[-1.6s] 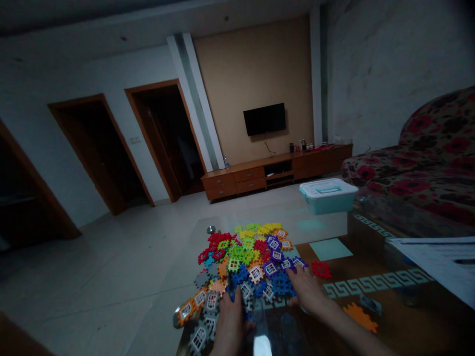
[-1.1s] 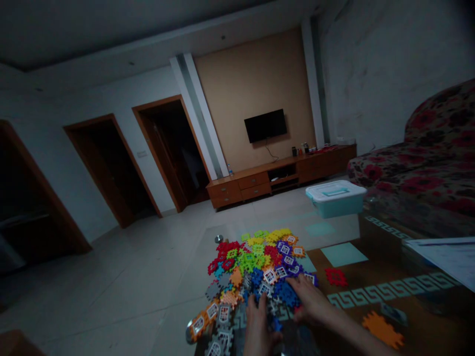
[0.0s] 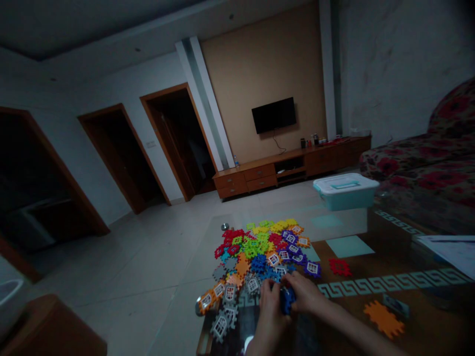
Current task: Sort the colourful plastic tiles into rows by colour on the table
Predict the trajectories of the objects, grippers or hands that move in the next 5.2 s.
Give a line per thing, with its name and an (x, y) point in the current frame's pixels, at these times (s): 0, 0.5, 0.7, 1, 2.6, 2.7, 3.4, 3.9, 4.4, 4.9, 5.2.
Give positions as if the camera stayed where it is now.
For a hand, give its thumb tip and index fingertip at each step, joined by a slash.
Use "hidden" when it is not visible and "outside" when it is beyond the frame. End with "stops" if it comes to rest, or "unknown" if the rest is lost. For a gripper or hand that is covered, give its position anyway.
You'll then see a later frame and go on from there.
red gear-edged tile: (339, 267) (339, 267) (339, 267) (339, 267) (287, 262) (287, 262) hidden hidden hidden hidden (286, 265)
plain orange tile: (384, 318) (384, 318) (384, 318) (371, 310) (283, 286) stops
purple window tile: hidden hidden hidden hidden hidden hidden hidden hidden (272, 283) (252, 272) (254, 277)
orange window tile: hidden hidden hidden hidden (275, 265) (275, 265) (273, 270) (278, 271) (276, 265) (277, 279) (277, 279)
left hand: (289, 319)/(285, 288) (251, 264)/(246, 247) (237, 290)/(232, 265) (217, 333)/(221, 291) (268, 322)/(274, 305) (257, 315)/(266, 302) (274, 293)/(275, 281) (272, 293)/(274, 277) (277, 296)/(269, 270) (250, 275)/(253, 272) (252, 274)/(252, 271)
right hand: (295, 310)/(282, 286) (267, 256)/(265, 237) (299, 263)/(291, 250) (375, 321)/(350, 271) (296, 292)/(286, 278) (298, 283)/(289, 273) (283, 276)/(278, 265) (288, 270)/(273, 259) (282, 270)/(272, 261) (285, 257)/(274, 245) (301, 253)/(294, 252)

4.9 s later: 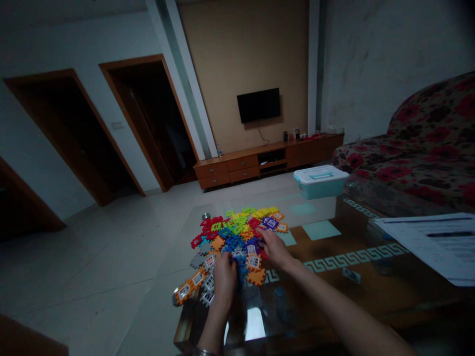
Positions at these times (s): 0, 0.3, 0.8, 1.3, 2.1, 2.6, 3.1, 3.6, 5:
purple window tile: (291, 257) (291, 257) (291, 257) (291, 257) (292, 267) (292, 267) (290, 271) (309, 249) (339, 222)
purple window tile: (232, 261) (234, 265) (275, 295) (282, 299) (293, 299) (293, 299) (292, 299) (291, 298) (300, 284)
left hand: (231, 263)/(234, 261) (233, 263)/(232, 260) (267, 297)/(268, 285) (280, 318)/(280, 290) (286, 313)/(290, 294) (286, 315)/(290, 293) (286, 316)/(291, 290) (284, 314)/(287, 287) (295, 299)/(294, 275)
right hand: (265, 244)/(255, 233) (280, 239)/(273, 239) (271, 260)/(270, 256) (253, 253)/(252, 244) (297, 271)/(283, 254) (302, 273)/(284, 257) (297, 282)/(284, 266) (316, 261)/(303, 245) (270, 228)/(266, 226)

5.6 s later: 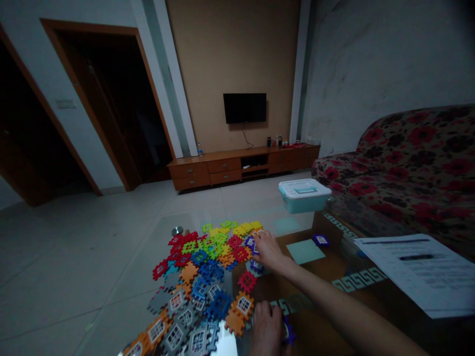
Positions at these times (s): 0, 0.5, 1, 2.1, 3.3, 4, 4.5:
purple window tile: (256, 265) (284, 269) (304, 240) (314, 240) (318, 243) stops
purple window tile: (287, 329) (292, 334) (293, 330) (295, 320) (306, 244) (307, 243) (310, 238)
left hand: (282, 355)/(280, 317) (284, 352)/(285, 323) (284, 350)/(287, 322) (287, 335)/(288, 312) (254, 245)/(253, 239) (297, 255)/(301, 240) (294, 243)/(295, 231)
right hand: (256, 256)/(253, 244) (291, 279)/(279, 263) (309, 248)/(300, 238) (319, 246)/(304, 233) (306, 271)/(295, 262) (296, 290)/(285, 290) unknown

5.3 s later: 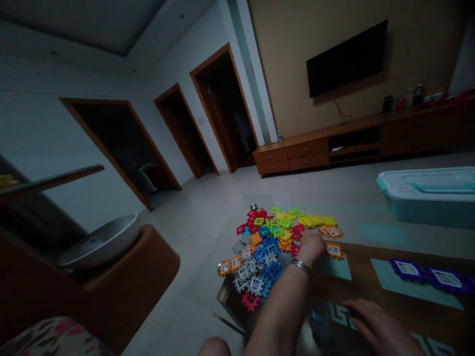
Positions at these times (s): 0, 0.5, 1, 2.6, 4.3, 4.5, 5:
purple window tile: hidden hidden (361, 299) (371, 255) (377, 257) stops
orange window tile: (335, 251) (335, 251) (335, 251) (335, 251) (326, 268) (322, 278) (324, 280)
orange window tile: (331, 232) (331, 232) (331, 232) (331, 232) hidden (348, 297) (350, 305)
left hand: (322, 246)/(317, 239) (320, 247)/(320, 244) (355, 298)/(353, 281) (338, 312)/(339, 309) (320, 293)/(335, 282) (313, 295)/(328, 291) (325, 309)/(338, 297)
right hand: (353, 320)/(340, 311) (355, 318)/(340, 310) (367, 313)/(346, 277) (375, 259)/(365, 257) unknown

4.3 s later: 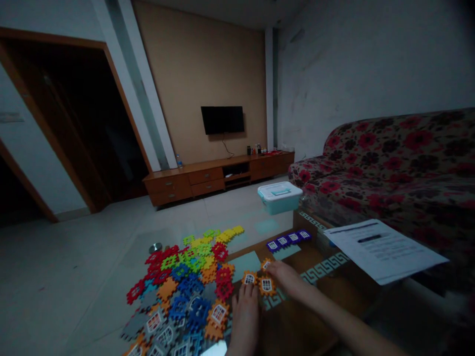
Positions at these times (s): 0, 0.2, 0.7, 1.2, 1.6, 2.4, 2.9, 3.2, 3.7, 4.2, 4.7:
orange window tile: (250, 280) (250, 292) (252, 293) (254, 294) (255, 295) (259, 294) (262, 297) (262, 304) (261, 316) (263, 311) (266, 311)
orange window tile: hidden (270, 294) (272, 300) (272, 300) (273, 303) (315, 246) stops
left hand: (252, 310)/(258, 289) (248, 317)/(257, 302) (260, 324)/(264, 301) (262, 327)/(260, 299) (254, 317)/(260, 300) (255, 317)/(265, 302) (260, 319)/(269, 304) (259, 324)/(268, 305) (251, 336)/(263, 319) (253, 327)/(261, 318) (192, 331)/(199, 311)

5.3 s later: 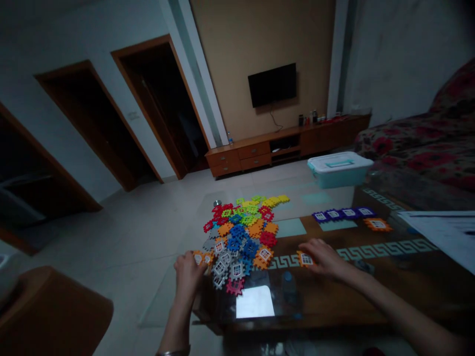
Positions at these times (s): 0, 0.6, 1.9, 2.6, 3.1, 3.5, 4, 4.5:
orange window tile: (305, 259) hidden (353, 224) (349, 223) (348, 222) (347, 222) (355, 222) (355, 222)
orange window tile: (264, 254) (264, 254) (267, 250) (297, 262) (298, 260) (300, 262) stops
orange window tile: (197, 259) (309, 263) hidden hidden hidden hidden hidden hidden
left hand: (204, 262)/(200, 257) (302, 274)/(307, 255) (264, 256)/(261, 245) (293, 270)/(294, 254) (293, 271)/(294, 255) (295, 273)/(297, 257) stops
right hand: (312, 265)/(299, 251) (311, 248)/(302, 243) (360, 225)/(349, 222) (348, 223)/(348, 220) (351, 221)/(346, 214) (349, 217)/(346, 208) (379, 212)/(381, 209) (373, 209)/(368, 205)

